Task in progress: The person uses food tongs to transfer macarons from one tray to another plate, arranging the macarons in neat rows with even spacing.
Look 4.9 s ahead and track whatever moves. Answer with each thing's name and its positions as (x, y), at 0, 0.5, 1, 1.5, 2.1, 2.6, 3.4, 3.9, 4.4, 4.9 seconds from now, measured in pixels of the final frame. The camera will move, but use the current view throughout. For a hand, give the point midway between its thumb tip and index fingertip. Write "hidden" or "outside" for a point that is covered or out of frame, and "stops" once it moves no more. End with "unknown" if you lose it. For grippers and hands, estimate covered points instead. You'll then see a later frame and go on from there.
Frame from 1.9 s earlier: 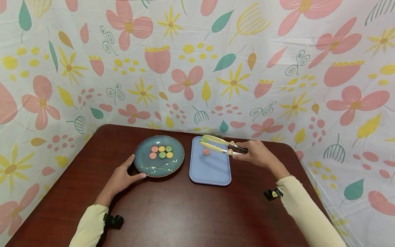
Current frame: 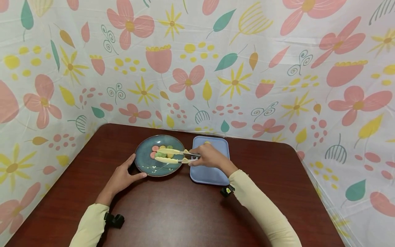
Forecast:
cream-tipped food tongs: (180, 156) (176, 160) (174, 160) (181, 156) (198, 146) (215, 146) (227, 154) (226, 156) (227, 157) (228, 153)
green macaron: (159, 155) (155, 159) (154, 161) stops
right hand: (195, 159) (190, 162) (189, 162) (196, 159) (212, 150) (229, 149) (240, 158) (240, 161) (240, 161) (242, 158)

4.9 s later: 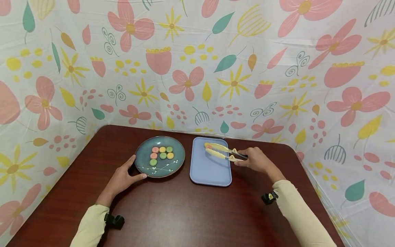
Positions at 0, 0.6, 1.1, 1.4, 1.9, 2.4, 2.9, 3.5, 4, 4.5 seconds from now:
cream-tipped food tongs: (228, 154) (225, 146) (215, 145) (207, 145) (194, 151) (186, 155) (183, 159) (189, 154) (208, 145) (221, 142)
pink macaron: (209, 147) (205, 140) (193, 140) (184, 141) (171, 149) (164, 155) (162, 162) stops
right hand: (241, 158) (239, 151) (229, 148) (221, 148) (208, 154) (201, 158) (197, 161) (204, 158) (222, 148) (233, 146)

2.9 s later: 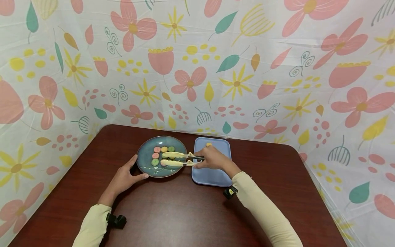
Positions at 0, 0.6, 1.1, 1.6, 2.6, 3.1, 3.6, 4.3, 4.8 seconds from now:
cream-tipped food tongs: (185, 159) (191, 155) (210, 146) (223, 143) (228, 149) (226, 150) (226, 151) (225, 146) (216, 149)
yellow macaron: (209, 145) (209, 145) (209, 145) (209, 145) (209, 145) (209, 145) (208, 145) (205, 141) (193, 143)
right hand: (199, 161) (206, 158) (224, 149) (235, 147) (241, 153) (240, 154) (239, 155) (239, 150) (230, 151)

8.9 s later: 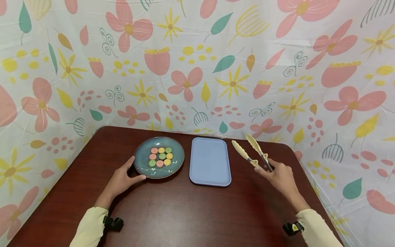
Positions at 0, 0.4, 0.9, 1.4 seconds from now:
cream-tipped food tongs: (257, 157) (263, 161) (265, 163) (263, 165)
right hand: (266, 169) (270, 171) (273, 175) (270, 176)

